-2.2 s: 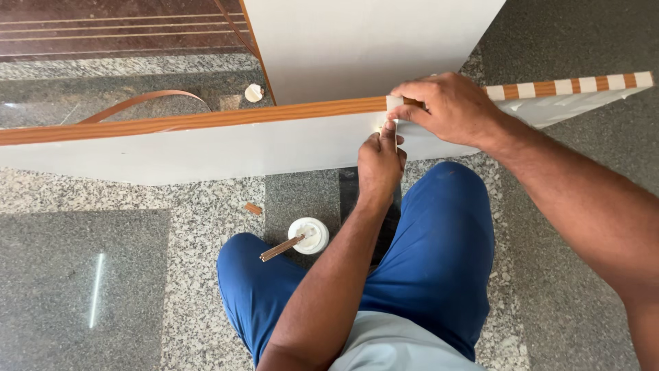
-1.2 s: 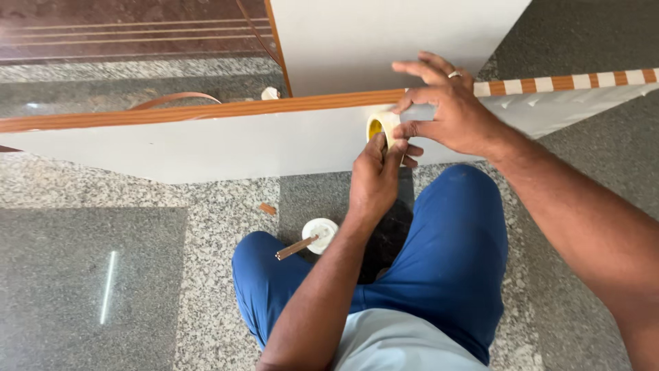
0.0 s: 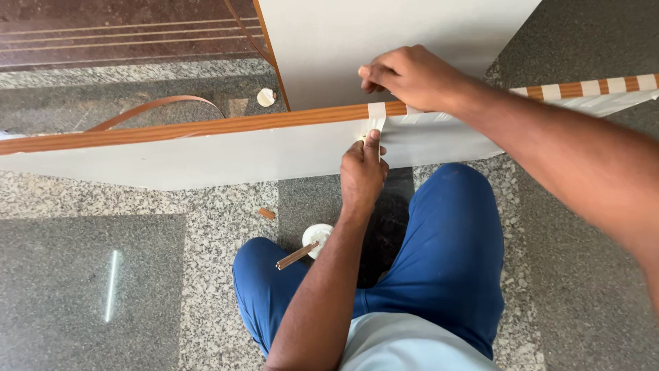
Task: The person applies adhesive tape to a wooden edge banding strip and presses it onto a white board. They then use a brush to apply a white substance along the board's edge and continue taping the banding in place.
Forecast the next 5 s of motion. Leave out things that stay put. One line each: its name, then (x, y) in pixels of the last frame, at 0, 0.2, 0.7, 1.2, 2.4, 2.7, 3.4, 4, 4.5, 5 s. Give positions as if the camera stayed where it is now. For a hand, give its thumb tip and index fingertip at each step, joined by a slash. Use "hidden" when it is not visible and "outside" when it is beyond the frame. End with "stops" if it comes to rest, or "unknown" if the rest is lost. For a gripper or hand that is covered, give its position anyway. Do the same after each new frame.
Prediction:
roll of masking tape: (373, 142) (373, 142) (374, 142) (381, 166) (346, 143) (348, 138) (350, 144) (347, 146) (364, 192) (331, 153)
left hand: (375, 130)/(383, 156) (377, 129)/(386, 155) (376, 129)/(387, 154) (380, 157)/(393, 174) (353, 140)/(367, 158) (350, 142)/(365, 157) (346, 126)/(360, 153) (342, 132)/(359, 155) (364, 175)/(375, 194) (351, 165)/(357, 157)
right hand: (369, 94)/(369, 92) (372, 127)/(376, 102) (372, 129)/(382, 101) (372, 126)/(384, 88) (341, 83)/(347, 86) (340, 91)/(352, 89) (343, 105)/(351, 103) (338, 132)/(355, 102) (343, 135)/(353, 99) (347, 146)/(345, 117)

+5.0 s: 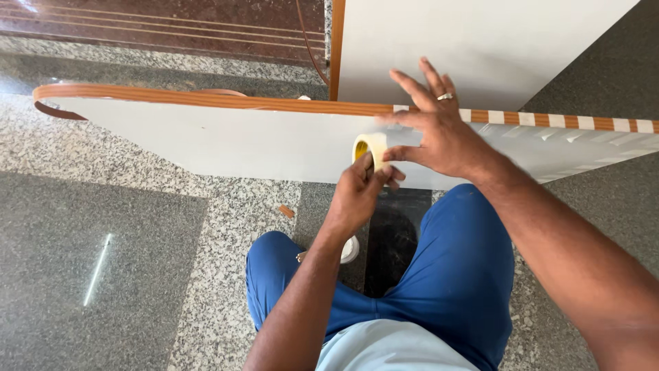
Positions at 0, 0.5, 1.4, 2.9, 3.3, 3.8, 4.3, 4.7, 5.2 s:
roll of masking tape: (370, 154) (357, 142) (362, 149) (256, 47) (174, 44) (121, 41) (32, 31) (305, 176) (352, 169)
white board with wood-grain edge banding: (344, 144) (344, 144) (344, 144) (310, 139) (300, 139) (296, 144) (320, 151) (342, 141) (343, 138)
left hand: (388, 167)/(393, 161) (361, 134)/(370, 158) (366, 136)/(374, 165) (295, 56)/(272, 46) (213, 53)/(199, 51) (152, 47)/(150, 50) (81, 63)/(59, 51) (313, 194)/(316, 187) (367, 189)/(369, 179)
right hand: (386, 150)/(388, 123) (362, 87)/(368, 89) (364, 129)/(375, 117) (395, 142)/(428, 129) (408, 148)/(433, 138) (413, 180)/(426, 168) (394, 161)/(401, 132) (376, 131)/(393, 107) (376, 128)/(388, 105)

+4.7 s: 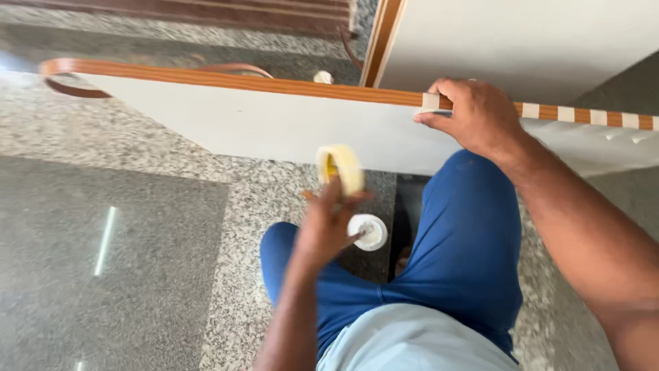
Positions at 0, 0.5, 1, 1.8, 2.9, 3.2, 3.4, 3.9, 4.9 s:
roll of masking tape: (341, 171) (396, 164) (397, 157) (403, 138) (398, 145) (398, 148) (401, 162) (383, 161) (375, 141)
white board with wood-grain edge banding: (376, 131) (394, 137) (397, 130) (418, 134) stops
left hand: (352, 191)/(352, 182) (413, 185)/(413, 174) (416, 175)/(415, 167) (407, 141)/(415, 157) (397, 129)/(406, 156) (394, 138)/(409, 158) (397, 151)/(406, 175) (396, 165)/(401, 166) (401, 160)/(394, 156)
right hand: (416, 119)/(433, 92) (418, 117)/(431, 91) (418, 125)/(434, 85) (411, 92)/(412, 90) (398, 132)/(411, 105) (393, 135)/(416, 109) (394, 132)/(415, 99) (397, 125)/(409, 99) (391, 133)/(379, 118)

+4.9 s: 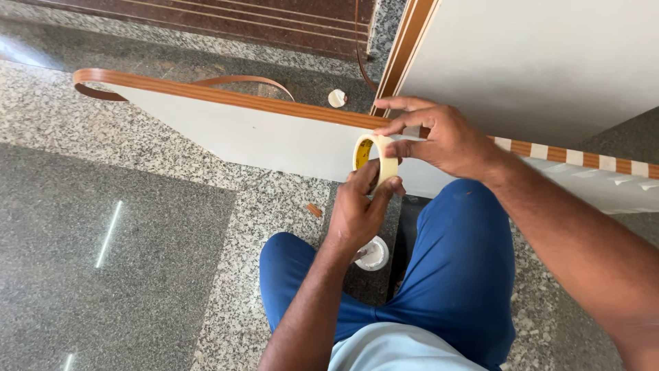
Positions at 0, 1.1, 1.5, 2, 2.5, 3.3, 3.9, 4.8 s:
roll of masking tape: (376, 160) (380, 161) (378, 160) (391, 199) (365, 161) (361, 148) (363, 156) (359, 194)
white board with wood-grain edge banding: (407, 170) (407, 170) (407, 170) (407, 170) (407, 170) (407, 170) (407, 170) (332, 118)
left hand: (399, 181)/(393, 176) (380, 149)/(387, 175) (378, 147)/(384, 173) (382, 161)/(393, 180) (377, 166)/(379, 176) (360, 139)/(367, 170) (357, 138)/(372, 164) (360, 183)/(367, 204)
right hand: (391, 154)/(382, 139) (374, 129)/(367, 128) (376, 147)/(388, 129) (375, 149)/(397, 120) (368, 126)/(375, 129) (366, 113)/(369, 120) (356, 138)/(374, 115) (357, 128)/(367, 109)

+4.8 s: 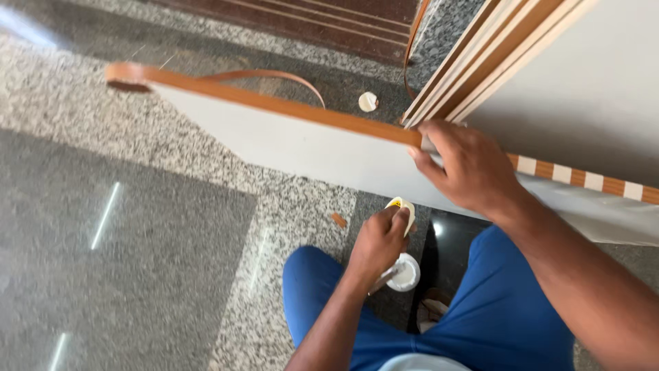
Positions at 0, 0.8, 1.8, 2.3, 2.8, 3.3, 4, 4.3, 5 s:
roll of masking tape: (399, 216) (299, 129) (319, 51) (318, 49) (328, 43) (380, 160) (377, 151) (381, 150) (384, 155)
white board with wood-grain edge banding: (412, 170) (374, 171) (400, 164) (408, 157) (397, 165) (401, 172) stops
left hand: (402, 206)/(407, 226) (328, 145)/(312, 138) (353, 71)/(328, 57) (352, 66)/(328, 50) (353, 66)/(341, 42) (388, 183)/(395, 177) (386, 152)/(390, 166) (385, 154)/(391, 166) (385, 143)/(392, 164)
right hand: (407, 152)/(418, 130) (418, 177)/(399, 187) (399, 147)/(423, 97) (420, 111)/(423, 97) (384, 140)/(400, 124) (392, 172)/(391, 140) (392, 109)/(399, 102) (392, 109)/(403, 108) (386, 138)/(396, 123)

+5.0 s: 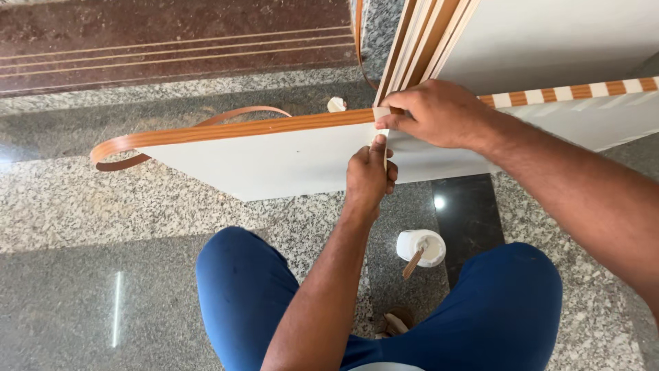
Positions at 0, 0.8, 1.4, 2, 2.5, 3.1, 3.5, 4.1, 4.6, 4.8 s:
roll of masking tape: (381, 149) (372, 163) (356, 145) (353, 159) (362, 152) (377, 175) (348, 170) (341, 169) stops
left hand: (378, 136)/(391, 157) (391, 174)/(394, 167) (359, 142)/(375, 157) (355, 148)/(369, 170) (361, 138)/(375, 165) (370, 151)/(386, 169) (369, 180)/(373, 166) (346, 164)/(362, 176) (337, 165)/(350, 183) (338, 159)/(350, 182)
right hand: (380, 129)/(383, 111) (381, 154)/(377, 102) (348, 92)/(356, 85) (350, 119)/(349, 120) (357, 139)/(359, 119) (356, 138)/(379, 111) (362, 154)/(351, 120) (333, 114)/(340, 112) (329, 137)/(340, 139) (334, 139)/(324, 140)

